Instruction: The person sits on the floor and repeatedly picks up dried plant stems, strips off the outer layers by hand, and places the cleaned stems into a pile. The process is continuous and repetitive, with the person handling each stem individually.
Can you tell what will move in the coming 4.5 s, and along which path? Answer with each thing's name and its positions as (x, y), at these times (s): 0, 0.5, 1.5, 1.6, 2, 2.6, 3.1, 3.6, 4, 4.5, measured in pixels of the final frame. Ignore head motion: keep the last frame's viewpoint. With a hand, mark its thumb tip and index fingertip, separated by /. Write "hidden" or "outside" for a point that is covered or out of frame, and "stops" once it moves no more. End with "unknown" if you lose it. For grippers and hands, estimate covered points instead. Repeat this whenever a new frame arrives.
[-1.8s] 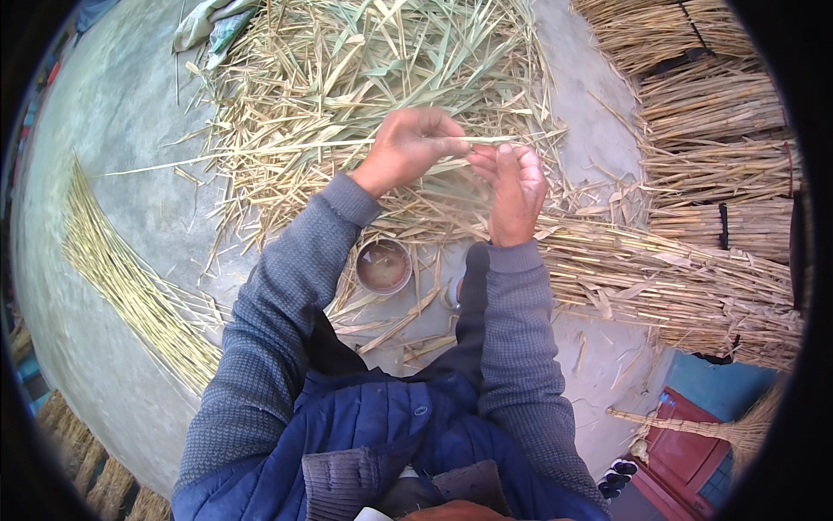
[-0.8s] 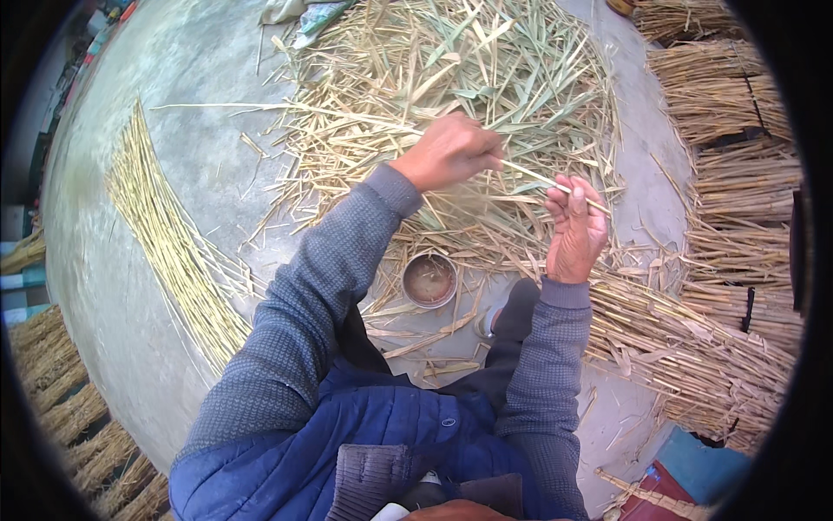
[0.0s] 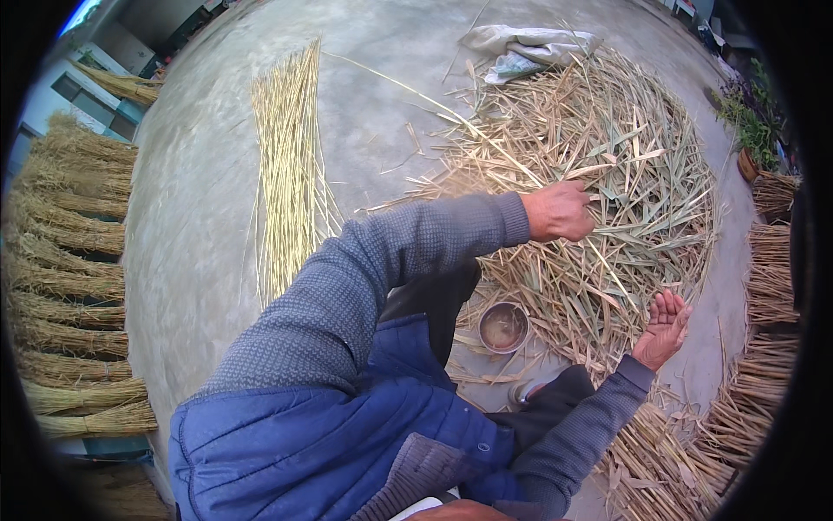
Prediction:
long thin dried reed stem: (501, 152) (321, 212) hidden hidden hidden hidden hidden hidden hidden hidden
left hand: (572, 230)/(571, 222) (326, 276)/(325, 274) (299, 327)/(302, 320) (297, 329)/(300, 322) (324, 322)/(328, 316) (328, 328)/(331, 321) (352, 328)/(353, 321) (335, 311)/(339, 305) (359, 202)/(361, 194) (486, 334)/(491, 331)
right hand: (690, 308)/(676, 296) (652, 292)/(646, 291) (616, 469)/(613, 466) (582, 488)/(580, 485) (536, 488)/(536, 488) (518, 475)/(516, 474) (502, 474)/(500, 473) (498, 458)/(494, 460) (500, 468)/(495, 467) (502, 458)/(499, 457)

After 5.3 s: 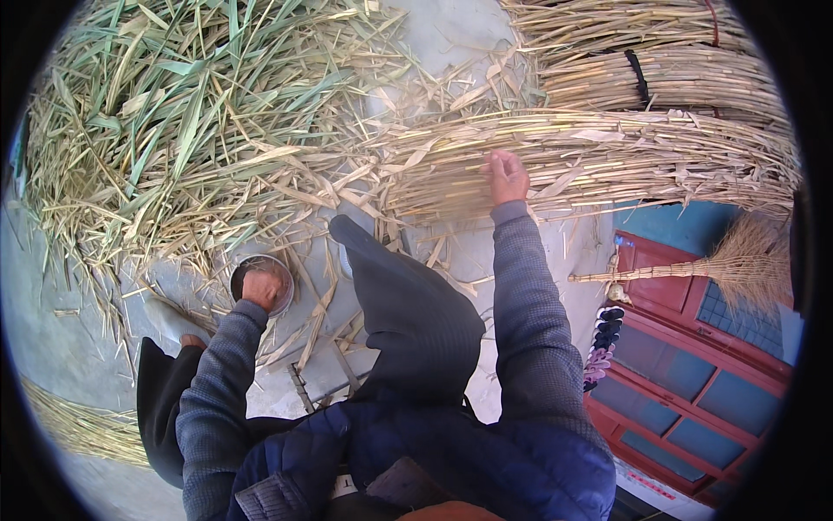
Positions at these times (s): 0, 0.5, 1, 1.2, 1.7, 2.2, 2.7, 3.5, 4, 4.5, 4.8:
long reed stem with leafy tip: hidden (567, 112) (547, 109) (525, 118) (558, 91) (340, 95) (313, 102) (339, 79) (285, 125) (272, 139) (248, 134)
left hand: (271, 283)/(270, 281) (282, 296)/(281, 300) (278, 242)/(262, 242) (262, 210)/(239, 183) (155, 256)/(153, 238) (146, 252)/(128, 227) (30, 233)/(38, 223) (110, 236)/(104, 235) (155, 210)/(157, 197) (100, 209)/(99, 201) (124, 210)/(128, 191)
right hand: (492, 156)/(492, 155) (512, 134)/(508, 129) (490, 118)/(477, 108) (453, 124)/(433, 110) (339, 236)/(340, 191) (195, 176)/(204, 158) (245, 131)/(243, 129) (261, 118)/(266, 96) (213, 162)/(223, 152) (234, 157)/(243, 145) (248, 125)/(255, 116)

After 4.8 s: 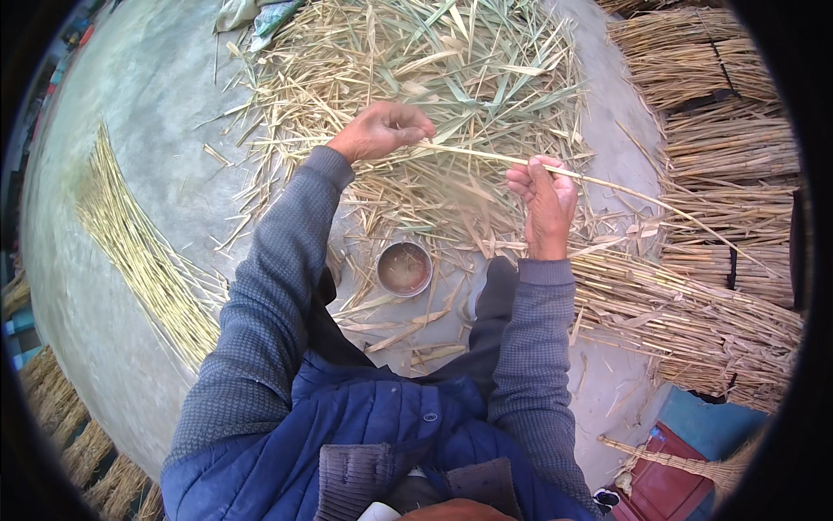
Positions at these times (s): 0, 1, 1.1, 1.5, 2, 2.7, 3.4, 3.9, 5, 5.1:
long reed stem with leafy tip: (527, 163) (538, 161) (542, 160) (506, 152) (498, 158) (498, 164) (496, 157) (460, 147) stops
left hand: (425, 137)/(428, 131) (450, 160)/(445, 140) (436, 159)/(426, 150) (460, 167)/(453, 153) (468, 159)/(459, 153) (415, 116)/(410, 119) (457, 162)/(450, 152) (395, 146)/(392, 130) (420, 125)/(408, 107) (440, 157)/(431, 139)
right hand: (534, 159)/(532, 158) (503, 152)/(502, 152) (508, 152)/(509, 151) (529, 151)/(522, 146) (511, 152)/(502, 150) (523, 158)/(517, 156) (507, 147)/(500, 152) (549, 155)/(541, 157) (515, 146)/(504, 156) (511, 144)/(502, 153)

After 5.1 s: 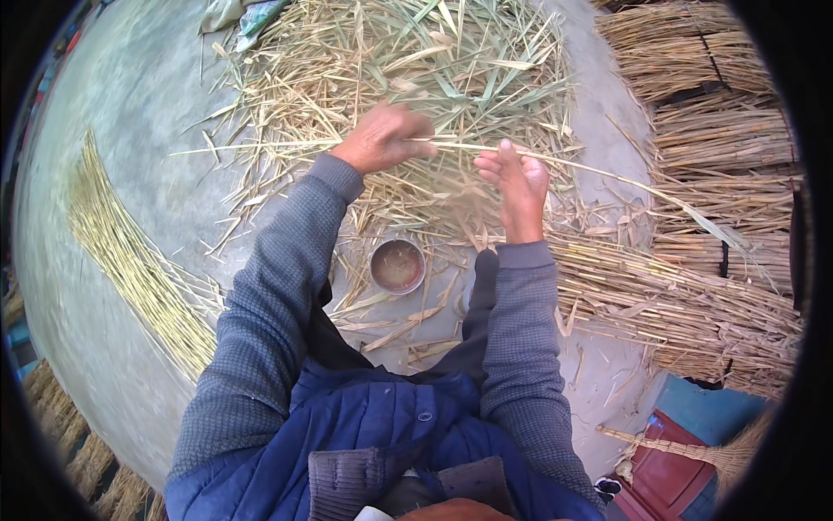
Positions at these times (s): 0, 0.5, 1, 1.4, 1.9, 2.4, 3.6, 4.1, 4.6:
long reed stem with leafy tip: (458, 145) (459, 143) (455, 140) (454, 143) (453, 150) (458, 146) (439, 156) (431, 131) (427, 136)
left hand: (434, 153)/(424, 136) (448, 152)/(445, 138) (456, 150)/(450, 140) (449, 141)/(444, 131) (364, 82)/(355, 76) (458, 153)/(450, 145) (383, 78)/(375, 75) (437, 136)/(427, 130) (416, 145)/(408, 134)
right hand: (505, 139)/(495, 148) (493, 145)/(489, 144) (498, 143)/(493, 141) (500, 146)/(493, 145) (511, 150)/(508, 149) (497, 144)/(492, 146) (505, 153)/(504, 152) (513, 147)/(510, 144) (525, 149)/(522, 141)

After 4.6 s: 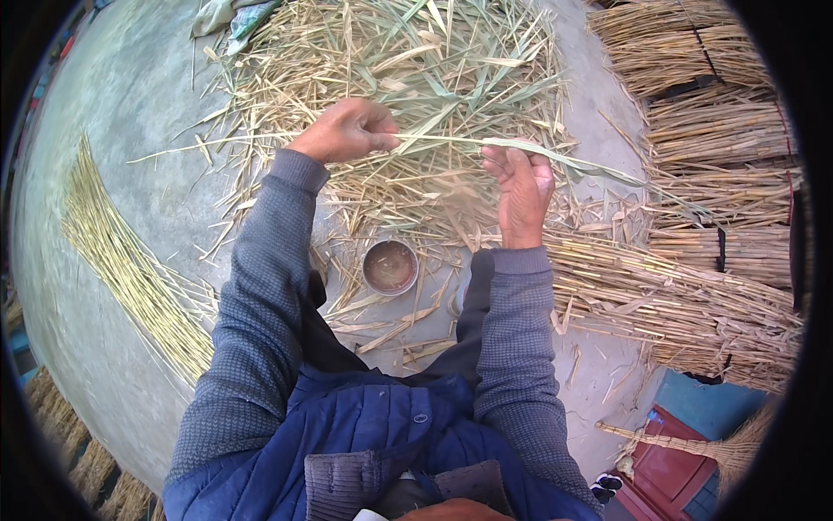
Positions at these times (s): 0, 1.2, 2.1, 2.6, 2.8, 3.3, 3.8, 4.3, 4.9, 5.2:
long reed stem with leafy tip: (414, 135) (408, 144) (406, 149) (343, 160) (252, 167) (166, 221) (133, 310) (97, 366) hidden hidden
left hand: (403, 145)/(395, 135) (417, 153)/(409, 146) (405, 153)/(401, 147) (389, 155)/(383, 149) (354, 160)/(350, 158) (262, 236)/(252, 231) (226, 350)/(214, 348) (179, 403)/(163, 402) (195, 403)/(194, 404) (215, 347)/(212, 345)
right hand: (513, 146)/(511, 139) (502, 140)/(500, 141) (495, 144)/(496, 144) (499, 171)/(503, 161) (515, 135)/(536, 121) (460, 142)/(477, 123) (438, 160)/(450, 140) (431, 171)/(440, 152) (438, 183)/(445, 162) (510, 151)/(513, 133)

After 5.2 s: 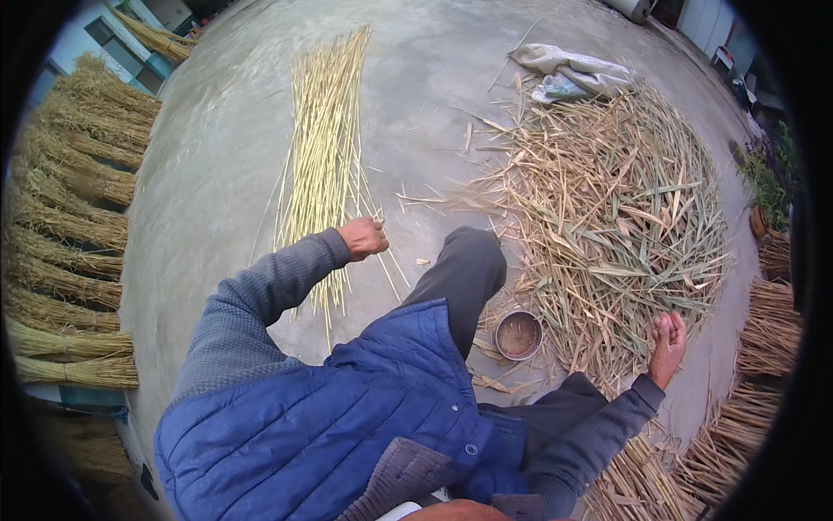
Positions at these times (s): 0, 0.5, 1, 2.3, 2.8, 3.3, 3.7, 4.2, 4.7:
long dried yellow reed stem: hidden hidden (664, 496) (691, 475) (707, 350) (686, 351) (686, 336) (686, 327) (681, 331)
left hand: (374, 249)/(374, 246) (598, 286)/(600, 283) (592, 319)/(591, 308) (584, 317)/(587, 307) (612, 269)/(626, 253) (608, 185)/(603, 185) (629, 291)/(635, 278) (631, 282)/(634, 273) (585, 204)/(595, 199)
right hand: (666, 319)/(671, 312) (609, 427)/(614, 429) (645, 469)/(647, 472) (680, 449)/(683, 452) (720, 372)/(721, 371) (700, 359)/(700, 359) (668, 307)/(661, 306) (677, 310)/(675, 309) (679, 316)/(677, 316)

